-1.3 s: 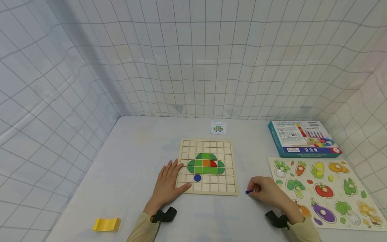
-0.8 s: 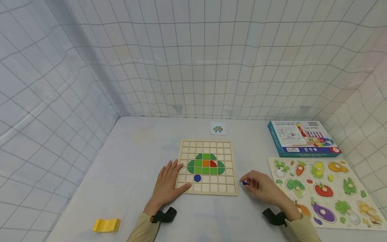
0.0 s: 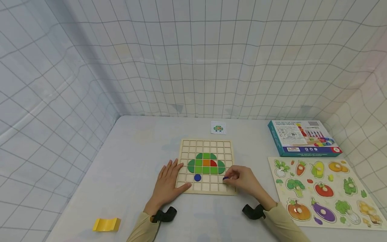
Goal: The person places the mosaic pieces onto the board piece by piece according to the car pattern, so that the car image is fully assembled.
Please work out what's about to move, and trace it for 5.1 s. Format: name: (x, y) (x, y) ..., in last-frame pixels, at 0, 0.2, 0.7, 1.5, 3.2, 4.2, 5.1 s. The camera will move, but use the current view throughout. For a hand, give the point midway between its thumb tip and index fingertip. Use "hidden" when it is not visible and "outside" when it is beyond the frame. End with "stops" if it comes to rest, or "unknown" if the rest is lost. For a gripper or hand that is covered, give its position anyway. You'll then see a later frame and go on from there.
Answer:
blue semicircle mosaic piece: (226, 179) (220, 178) (213, 177) stops
right hand: (218, 180) (214, 179) (208, 179) (207, 178) (251, 200) stops

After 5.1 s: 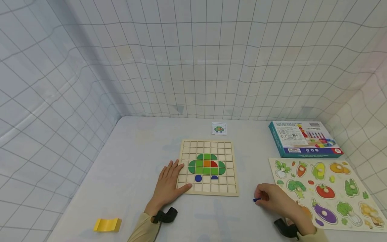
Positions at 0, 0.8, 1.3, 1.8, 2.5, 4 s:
blue semicircle mosaic piece: (257, 199) (227, 185) (216, 181) stops
right hand: (249, 200) (221, 187) (211, 182) stops

